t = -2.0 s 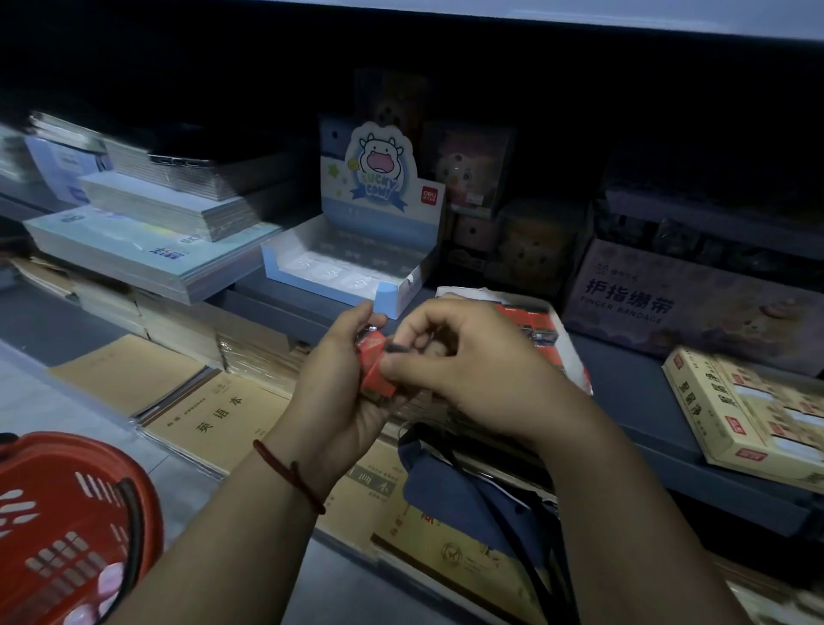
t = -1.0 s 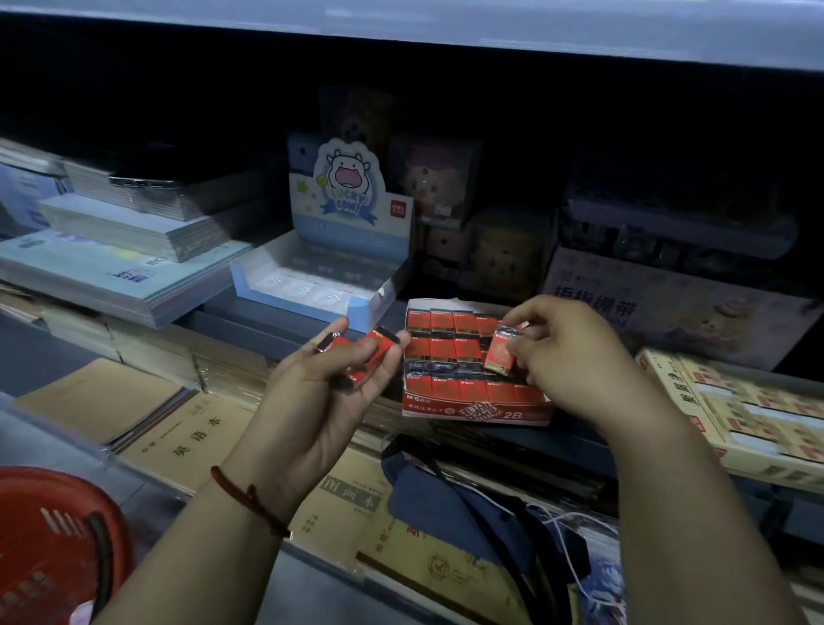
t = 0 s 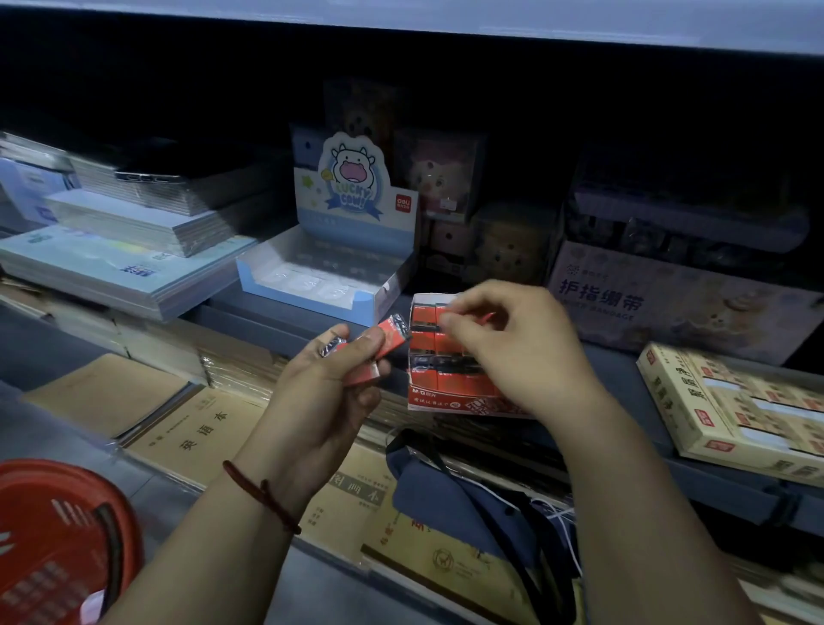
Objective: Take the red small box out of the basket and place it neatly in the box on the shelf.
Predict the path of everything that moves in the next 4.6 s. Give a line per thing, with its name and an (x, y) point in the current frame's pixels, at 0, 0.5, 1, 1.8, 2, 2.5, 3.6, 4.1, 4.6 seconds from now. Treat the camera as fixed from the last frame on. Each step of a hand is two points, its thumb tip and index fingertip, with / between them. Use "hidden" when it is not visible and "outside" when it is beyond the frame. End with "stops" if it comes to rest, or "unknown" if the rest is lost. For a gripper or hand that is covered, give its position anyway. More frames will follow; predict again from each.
small red eraser box: (389, 335) (426, 332) (529, 334) (525, 349) stops
small red eraser box: hidden (366, 357) (376, 336) (393, 338) (397, 338) (421, 335) (467, 362) (481, 328) (479, 312)
small red eraser box: (359, 371) hidden hidden hidden hidden (390, 352) (411, 349) (428, 364) (429, 376)
left hand: (383, 335)/(359, 327) (363, 366)/(371, 321) (392, 342)/(379, 302) (403, 342)/(396, 324) (406, 343)/(400, 327) (392, 323)/(410, 317) (405, 342)/(412, 327) (430, 352)/(429, 341) (425, 362)/(433, 351)
right hand: (442, 317)/(446, 314) (442, 325)/(442, 315) (542, 310)/(533, 304) (516, 360)/(521, 341) (516, 358)/(514, 328) (430, 336)/(426, 321) (476, 341)/(461, 334) (491, 325)/(487, 310) (486, 308)/(477, 306)

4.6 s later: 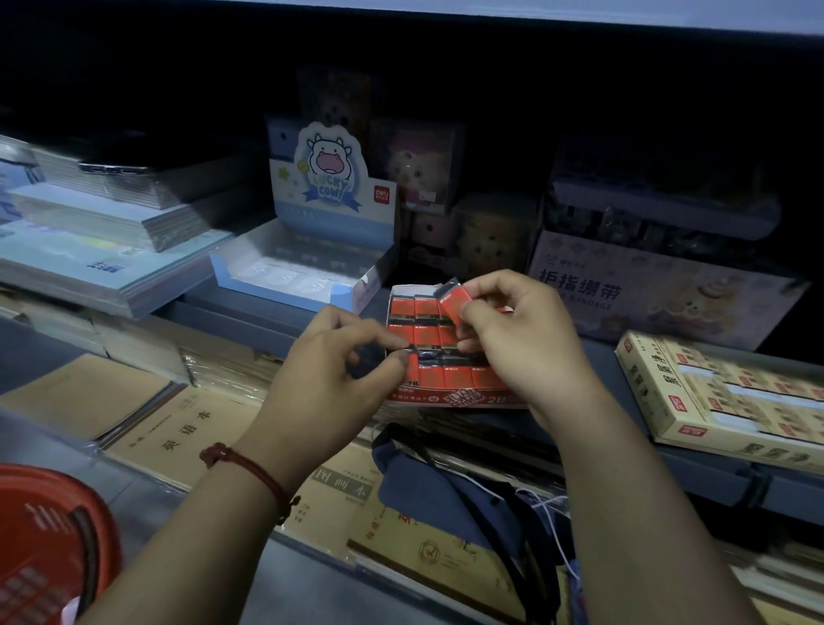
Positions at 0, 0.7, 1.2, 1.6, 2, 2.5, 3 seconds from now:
small red eraser box: (455, 303) (441, 330) (433, 369) (428, 363) hidden hidden hidden
left hand: (402, 355)/(410, 343) (434, 401)/(425, 337) (428, 414)/(417, 341) (422, 399)/(419, 335) (426, 395)/(439, 351) (423, 392)/(435, 350) (317, 433)/(307, 358)
right hand: (462, 299)/(454, 297) (444, 327)/(453, 308) (425, 359)/(442, 360) (502, 333)/(509, 311) (486, 349)/(498, 315) (473, 342)/(492, 307) (353, 354)/(359, 307)

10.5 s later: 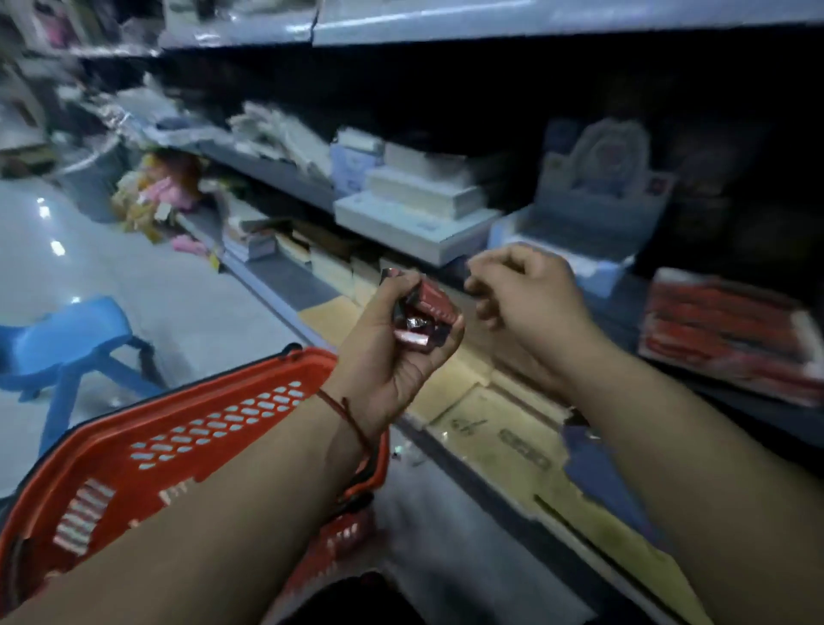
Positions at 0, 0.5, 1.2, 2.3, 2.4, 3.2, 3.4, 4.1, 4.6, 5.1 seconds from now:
bunch of small red eraser boxes: (422, 313) (682, 295) (626, 300) (576, 283) (588, 284) (622, 313) (633, 315) (622, 319) (610, 331) (617, 331)
small red eraser box: hidden hidden (638, 284) (682, 276) (717, 282) (765, 351) (755, 347) hidden hidden (736, 343)
small red eraser box: hidden hidden hidden (584, 261) (595, 262) (634, 294) (646, 296) (636, 299) (653, 303) (774, 323)
left hand: (426, 279)/(428, 284) (724, 266)/(742, 260) (611, 248)/(658, 261) (571, 236)/(574, 251) (583, 237)/(584, 250) (633, 260)/(616, 275) (642, 263)/(634, 282) (632, 263)/(620, 280) (633, 266)/(638, 290) (645, 277)/(626, 286)
right hand: (475, 264)/(467, 272) (727, 242)/(687, 219) (616, 269)/(641, 233) (697, 283)/(687, 269) (734, 290)/(736, 281) (776, 336)/(792, 346) (761, 334)/(782, 348) (685, 295)/(681, 276) (641, 306)/(637, 296) (769, 314)/(788, 309)

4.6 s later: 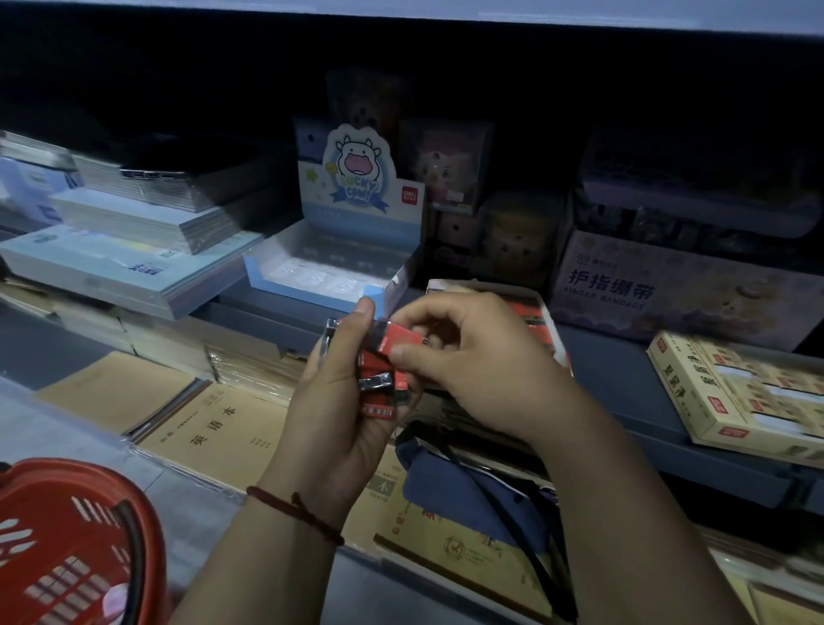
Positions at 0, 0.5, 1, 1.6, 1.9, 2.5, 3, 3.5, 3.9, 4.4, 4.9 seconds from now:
bunch of small red eraser boxes: (373, 376) (378, 376) (380, 375) (375, 372) (363, 371) (359, 372) (372, 377) (375, 380) (374, 382) (378, 382) (377, 398)
small red eraser box: (402, 341) (514, 334) (520, 359) hidden hidden hidden (519, 361) (519, 361) (519, 361) (519, 361) hidden
small red eraser box: hidden hidden hidden (371, 353) (367, 349) (371, 332) (546, 336) (550, 347) (548, 357) (546, 366) hidden
small red eraser box: hidden hidden hidden hidden hidden hidden (367, 337) (371, 341) (372, 341) (374, 342) (385, 331)
left hand: (374, 302)/(400, 317) (388, 313)/(384, 317) (387, 314)/(383, 323) (355, 307)/(409, 322) (331, 308)/(401, 315) (332, 302)/(395, 318) (367, 310)/(396, 336) (374, 313)/(392, 333) (373, 314)/(391, 332) (377, 315)/(396, 330) (383, 304)/(425, 328)
right hand: (391, 347)/(385, 335) (509, 325)/(522, 318) (513, 350)/(536, 357) (378, 355)/(379, 330) (362, 358)/(361, 322) (371, 339)/(376, 332) (541, 326)/(558, 334) (544, 340)/(560, 334) (552, 332)/(545, 351) (546, 330)/(540, 335) (394, 326)/(386, 328)

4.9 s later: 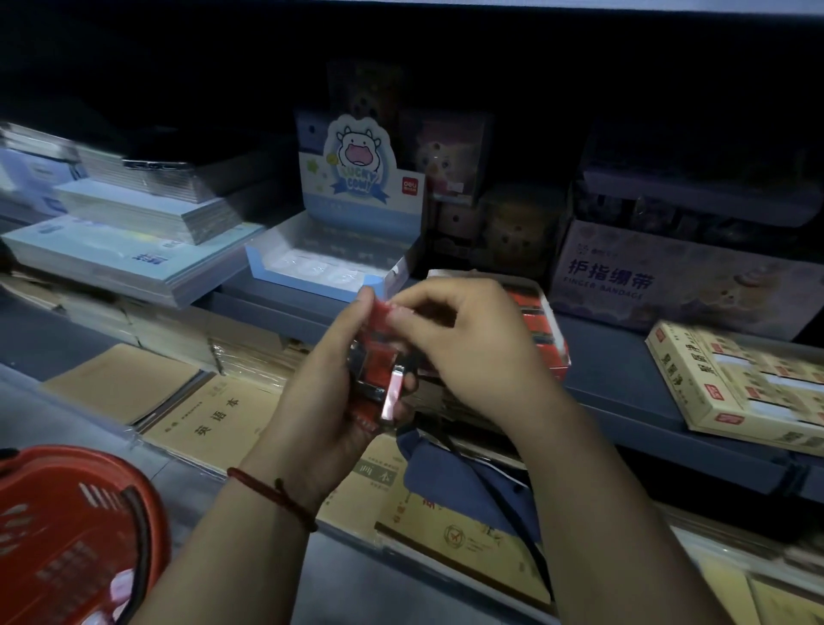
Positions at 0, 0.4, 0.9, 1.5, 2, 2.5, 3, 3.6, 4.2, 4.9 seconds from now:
bunch of small red eraser boxes: (376, 384) (357, 376) (374, 341) (372, 325) (372, 334) (379, 340) (362, 336) (366, 338) (371, 336) (373, 331)
small red eraser box: (384, 318) (418, 298) (468, 296) (437, 281) (438, 281) (438, 280) (439, 280) (439, 280) (439, 280) hidden
small red eraser box: hidden hidden hidden (379, 297) (376, 296) (398, 292) (457, 264) (480, 292) (464, 287) hidden
left hand: (382, 291)/(424, 316) (360, 311)/(386, 318) (380, 279)/(398, 293) (372, 271)/(407, 279) (361, 250)/(411, 286) (379, 264)/(425, 297) (359, 275)/(389, 290) (363, 278)/(399, 291) (350, 272)/(400, 300) (371, 273)/(414, 288)
right hand: (393, 312)/(385, 315) (429, 300)/(427, 299) (482, 289)/(478, 291) (439, 267)/(453, 288) (408, 262)/(408, 273) (387, 294)/(384, 283) (462, 272)/(448, 242) (469, 283)/(488, 264) (472, 291)/(472, 281) (404, 279)/(405, 274)

